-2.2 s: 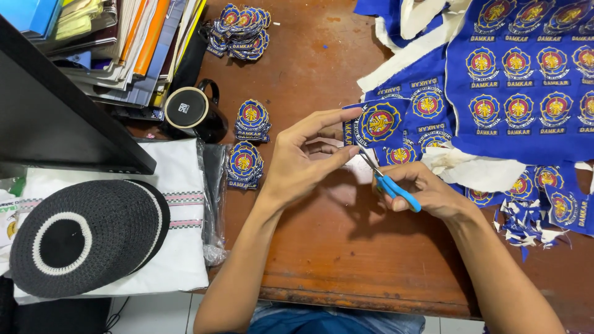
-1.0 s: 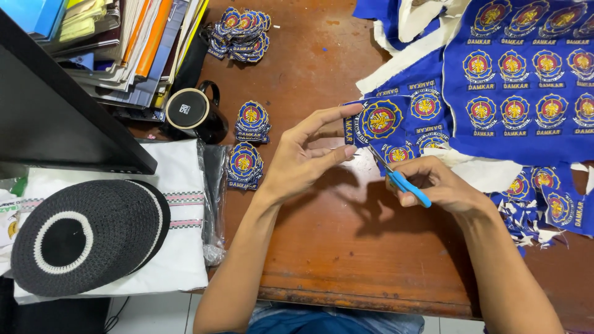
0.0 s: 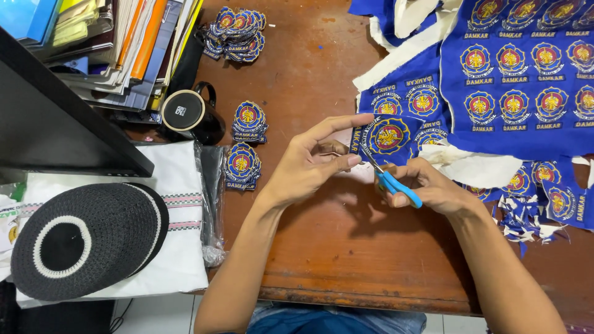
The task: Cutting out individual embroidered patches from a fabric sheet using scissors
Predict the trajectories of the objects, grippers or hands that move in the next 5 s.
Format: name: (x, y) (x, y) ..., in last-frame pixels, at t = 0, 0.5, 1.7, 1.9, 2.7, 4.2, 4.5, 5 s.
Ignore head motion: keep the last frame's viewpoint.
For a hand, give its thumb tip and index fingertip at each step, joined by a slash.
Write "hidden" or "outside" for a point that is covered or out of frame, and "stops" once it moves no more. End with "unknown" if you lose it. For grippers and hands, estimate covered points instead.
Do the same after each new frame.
blue-handled scissors: (388, 179) (382, 177) (378, 177) (378, 178) (413, 142) (399, 143) (395, 143) (387, 162)
blue embroidered DAMKAR patch: (385, 137) (388, 142) (382, 140) (382, 140) (389, 122) (368, 107) (341, 93) (346, 100)
left hand: (360, 161)/(362, 120) (364, 166)/(366, 124) (355, 164)/(359, 121) (354, 164)/(358, 120) (372, 154)/(374, 114) (349, 124)/(331, 102) (331, 116)/(311, 90) (335, 123)/(325, 108)
right hand: (389, 204)/(388, 202) (382, 200)/(380, 196) (373, 196)/(381, 192) (376, 199)/(374, 192) (382, 154)/(396, 153) (381, 158)/(399, 160) (373, 155)/(389, 165) (369, 183)/(383, 180)

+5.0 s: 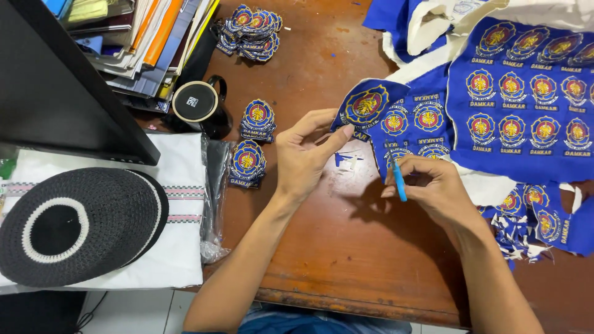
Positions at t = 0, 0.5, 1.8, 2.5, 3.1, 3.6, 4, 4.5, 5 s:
blue-handled scissors: (396, 171) (392, 185) (388, 183) (390, 183) (392, 192) stops
blue embroidered DAMKAR patch: (366, 107) (384, 121) (384, 124) (381, 121) (386, 140) (388, 151) stops
left hand: (353, 128)/(344, 113) (365, 135)/(359, 115) (360, 132)/(356, 115) (360, 130)/(354, 113) (363, 140)/(363, 118) stops
right hand: (378, 190)/(392, 188) (385, 217)/(395, 208) (383, 210)/(396, 207) (383, 212)/(397, 208) (392, 223)/(404, 216) (388, 226)/(404, 218) (387, 224)/(404, 217) (386, 223)/(403, 216) (388, 227)/(404, 219)

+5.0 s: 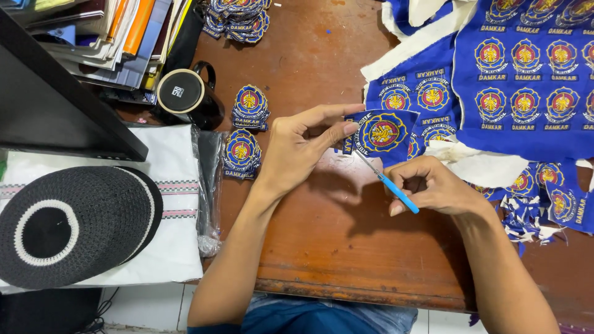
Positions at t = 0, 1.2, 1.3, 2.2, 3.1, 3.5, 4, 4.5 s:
blue-handled scissors: (387, 181) (384, 177) (382, 176) (379, 171) (392, 161) (387, 158) (388, 169) (387, 171)
blue embroidered DAMKAR patch: (381, 134) (381, 123) (382, 124) (371, 103) (361, 91) (349, 101) (350, 122) (349, 128)
left hand: (354, 123)/(356, 103) (352, 119)/(351, 100) (354, 120)/(353, 100) (341, 109)/(337, 97) (347, 113)/(321, 67) (360, 128)/(349, 98) (368, 134)/(358, 114) (365, 139)/(357, 130)
right hand: (387, 215)/(404, 206) (380, 209)/(397, 202) (375, 211)/(392, 202) (373, 203)/(386, 198) (373, 190)/(386, 178) (373, 186)/(380, 180) (384, 198)/(365, 172) (382, 202)/(366, 182)

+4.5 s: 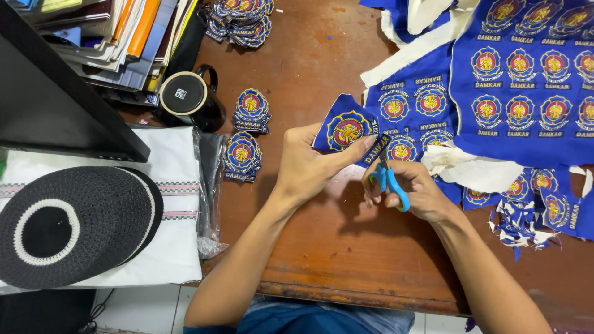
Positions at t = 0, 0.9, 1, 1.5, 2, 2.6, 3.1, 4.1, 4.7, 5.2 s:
left hand: (366, 143)/(358, 134) (376, 156)/(367, 149) (376, 152)/(367, 148) (381, 153)/(371, 148) (377, 148)/(369, 144) (369, 145)/(365, 143) (368, 148)/(364, 144) (367, 149)/(363, 148) (365, 142)/(362, 141) (369, 147)/(363, 147)
right hand: (382, 206)/(366, 186) (375, 205)/(371, 192) (376, 204)/(371, 191) (370, 204)/(369, 190) (372, 200)/(374, 188) (374, 199)/(379, 193) (376, 199)/(380, 191) (373, 197)/(380, 191) (369, 195)/(378, 190) (375, 198)/(379, 190)

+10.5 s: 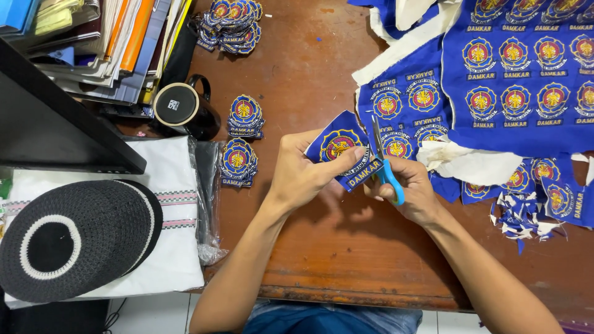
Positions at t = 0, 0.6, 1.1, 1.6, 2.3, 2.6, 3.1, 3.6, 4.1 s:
blue-handled scissors: (386, 169) (376, 167) (368, 168) (375, 172) (376, 175) (376, 174) (375, 174) (379, 169) (378, 174)
blue embroidered DAMKAR patch: (342, 148) (329, 136) (329, 137) (334, 142) (340, 144) stops
left hand: (361, 155)/(357, 145) (347, 141)/(340, 126) (342, 140)/(336, 138) (351, 143)/(344, 137) (360, 144)/(354, 141) stops
right hand: (375, 189)/(373, 184) (363, 187)/(372, 187) (352, 190)/(360, 183) (367, 199)/(369, 188) (364, 198)/(369, 190) (362, 197)/(369, 190) (364, 193)/(373, 189) (368, 190)/(375, 189) (365, 195)/(371, 189)

